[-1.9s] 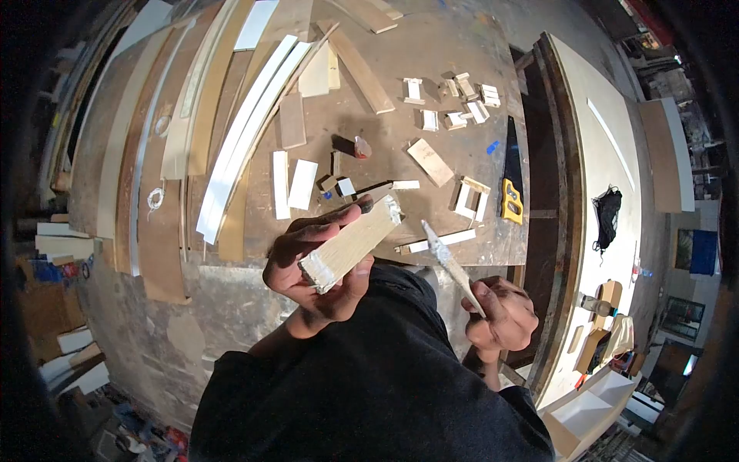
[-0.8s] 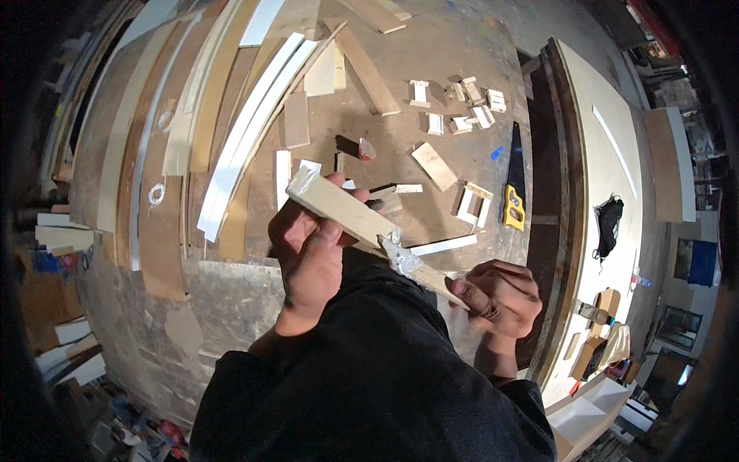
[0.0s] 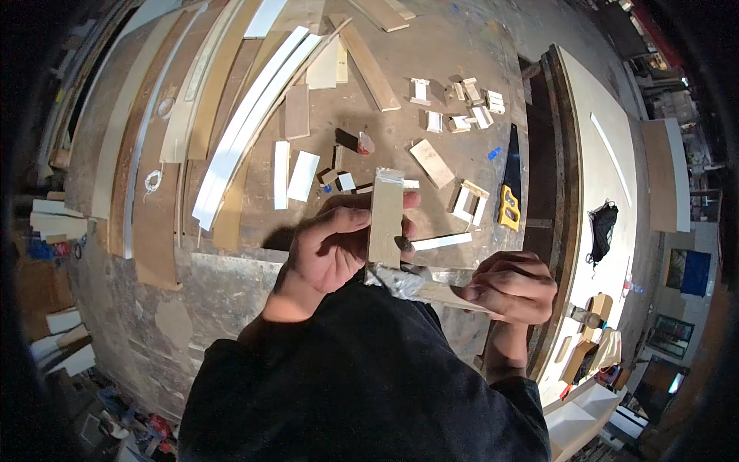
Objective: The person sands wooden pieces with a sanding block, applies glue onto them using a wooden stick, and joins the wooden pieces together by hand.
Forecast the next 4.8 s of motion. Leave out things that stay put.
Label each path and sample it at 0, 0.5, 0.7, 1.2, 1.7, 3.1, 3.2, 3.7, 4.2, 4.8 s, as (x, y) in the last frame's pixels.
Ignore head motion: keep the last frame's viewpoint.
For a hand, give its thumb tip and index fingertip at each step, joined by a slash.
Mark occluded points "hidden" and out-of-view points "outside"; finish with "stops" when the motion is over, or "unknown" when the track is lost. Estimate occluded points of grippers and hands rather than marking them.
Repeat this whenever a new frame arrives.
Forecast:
short wooden slat with one white face: (386, 222) (384, 211) (361, 191) (364, 190) (352, 195) (346, 148) (344, 147) (365, 166) (362, 220) (377, 239)
wooden glue stick: (430, 291) (439, 280) (471, 259) (438, 244) (429, 233) (444, 179) (438, 182) (439, 159) (434, 186) (449, 211)
left hand: (351, 213)/(397, 190) (354, 205)/(389, 178) (345, 201)/(359, 165) (358, 212)/(335, 166) (353, 212)/(343, 168) (346, 175)/(304, 126) (350, 174)/(308, 124) (357, 173)/(366, 147) (341, 203)/(393, 199) (355, 227)/(401, 224)
right hand: (462, 298)/(474, 290) (468, 292)/(471, 285) (489, 274)/(488, 267) (453, 266)/(460, 258) (453, 251)/(454, 240) (477, 187)/(463, 182) (460, 186)/(448, 183) (472, 175)/(456, 166) (466, 202)/(463, 187) (488, 226)/(482, 215)

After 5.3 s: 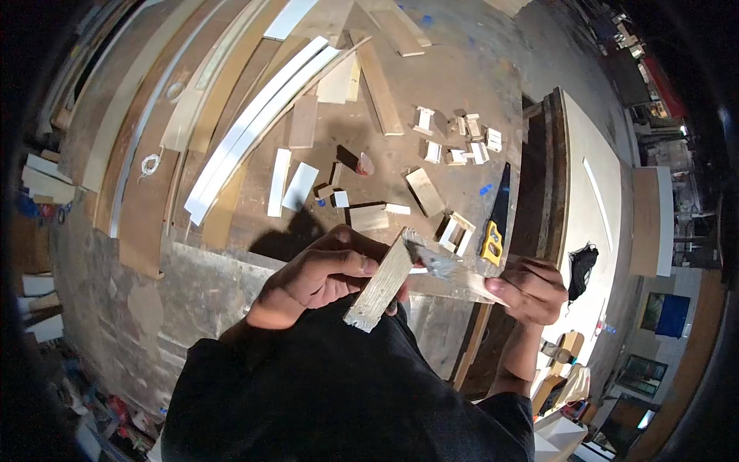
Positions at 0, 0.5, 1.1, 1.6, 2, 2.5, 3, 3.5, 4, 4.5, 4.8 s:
short wooden slat with one white face: (382, 281) (385, 283) (372, 273) (355, 261) (351, 261) (273, 216) (261, 215) (293, 210) (310, 202) (401, 234) (468, 254)
wooden glue stick: (455, 273) (461, 276) (434, 262) (419, 250) (419, 242) (363, 192) (376, 167) (377, 157) (371, 163) hidden hidden
left hand: (366, 266)/(410, 270) (363, 269)/(406, 272) (353, 261)/(391, 261) (338, 252)/(367, 248) (336, 247)/(363, 240) (265, 215)/(278, 200) (255, 212)/(264, 198) (291, 211)/(293, 194) (311, 205)/(309, 187) (400, 242)/(401, 227) (454, 257)/(462, 243)
right hand: (486, 289)/(488, 280) (489, 289)/(491, 284) (462, 276)/(458, 267) (447, 262)/(440, 250) (445, 264)/(439, 244) (374, 198)/(376, 195) (387, 169)/(395, 177) (386, 161)/(392, 170) (370, 168)/(378, 169) (443, 231)/(439, 234) (472, 267)/(479, 252)

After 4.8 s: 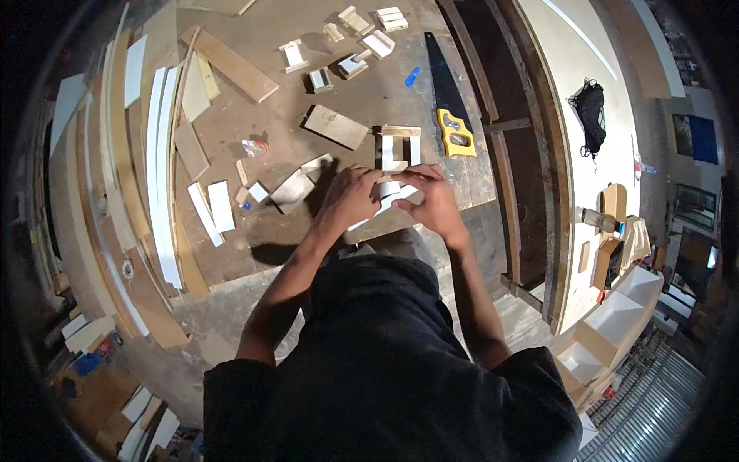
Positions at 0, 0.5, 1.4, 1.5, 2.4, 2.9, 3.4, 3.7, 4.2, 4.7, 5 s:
short wooden slat with one white face: (390, 187) (410, 169) (404, 162) (404, 162) (404, 163) (401, 163) stops
left hand: (377, 198)/(380, 176) (388, 172)/(380, 154) (391, 164)/(384, 160) (391, 164)/(383, 160) (389, 162)/(384, 160) (387, 161)/(378, 157) (386, 160)/(377, 158) (387, 161)/(378, 158) (387, 162)/(378, 159) (376, 142)/(368, 148) (379, 134)/(373, 143)
right hand: (402, 202)/(401, 179) (426, 177)/(423, 169) (416, 171)/(414, 157) (415, 170)/(413, 157) (421, 165)/(424, 161) (421, 162)/(424, 159) (420, 162)/(423, 161) (418, 163)/(419, 162) (418, 162)/(421, 161) (427, 147)/(425, 152) (421, 143)/(415, 145)

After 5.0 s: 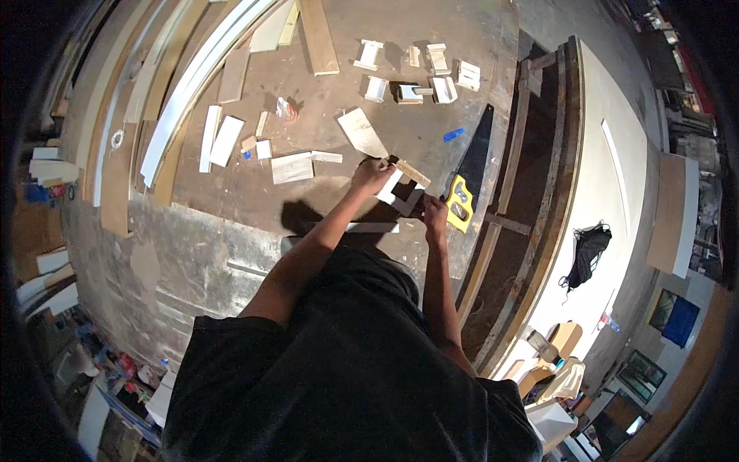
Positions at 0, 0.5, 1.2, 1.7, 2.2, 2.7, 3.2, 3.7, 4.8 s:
short wooden slat with one white face: (394, 202) (395, 202) (355, 194) (301, 137) (329, 35) (372, 11) (382, 28) (376, 24) (376, 24)
square wooden frame assembly: (403, 188) (404, 188) (367, 174) (322, 120) (350, 29) (387, 10) (394, 26) (388, 21) (388, 21)
left hand: (395, 166)/(386, 170) (394, 172)/(390, 176) (340, 157)/(342, 160) (251, 132)/(268, 136) (189, 172)/(203, 176) (196, 183)/(206, 193) (202, 182)/(213, 196) (208, 190)/(214, 196) (77, 378)/(60, 347)
right hand: (425, 195)/(419, 194) (427, 195)/(420, 196) (393, 182)/(389, 180) (339, 133)/(338, 127) (365, 34)/(360, 35) (395, 16)/(392, 17) (402, 31)/(401, 33) (397, 8)/(394, 13) (316, 184)/(319, 171)

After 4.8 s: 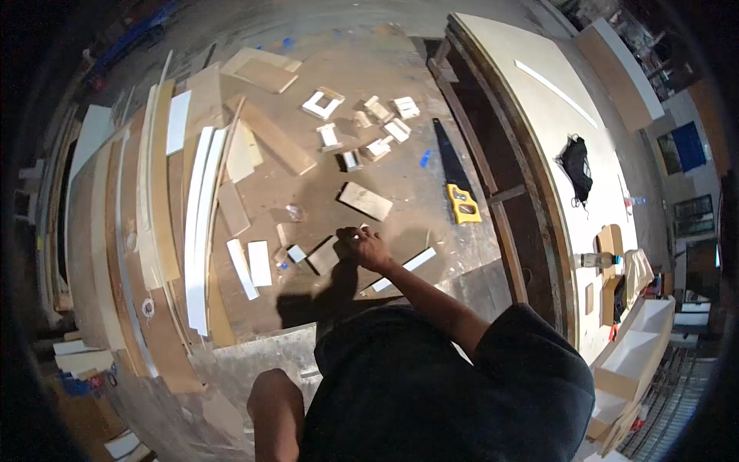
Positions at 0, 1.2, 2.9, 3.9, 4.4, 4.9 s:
long narrow white wooden strip: (403, 269) (401, 272) hidden (402, 191) stops
small pale wood piece: (352, 234) (366, 230) (366, 230) (362, 228) (318, 210) (318, 210)
left hand: outside/(260, 454) outside unknown
right hand: (356, 254)/(352, 244) (395, 256)/(392, 235) unknown

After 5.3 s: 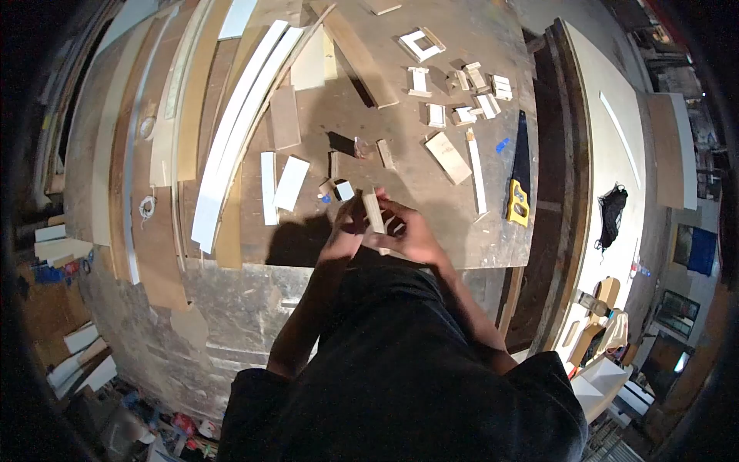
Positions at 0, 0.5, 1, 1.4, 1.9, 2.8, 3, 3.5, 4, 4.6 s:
plain rectangular wooden board: (373, 216) (356, 226) (343, 227) (383, 214) (421, 195) (452, 236) (462, 242) (426, 222) (383, 220) (372, 225)
wooden sanding block: (448, 157) (448, 157) (450, 153) (457, 203) (486, 218) (551, 255) (544, 232) (530, 228) (419, 260) (368, 219)
left hand: (359, 196)/(378, 193) (330, 203)/(369, 199) (318, 202)/(353, 198) (356, 188)/(389, 181) (414, 189)/(434, 162) (484, 260)/(475, 236) (493, 270)/(491, 246) (452, 255)/(433, 221) (390, 225)/(404, 215) (325, 208)/(340, 204)
right hand: (372, 239)/(375, 209) (431, 212)/(442, 199) (448, 167)/(459, 151) (456, 219)/(446, 196) (451, 253)/(469, 203) (522, 269)/(523, 220) (519, 255)/(516, 212) (505, 251)/(503, 205) (430, 284)/(432, 224) (390, 262)/(398, 213)

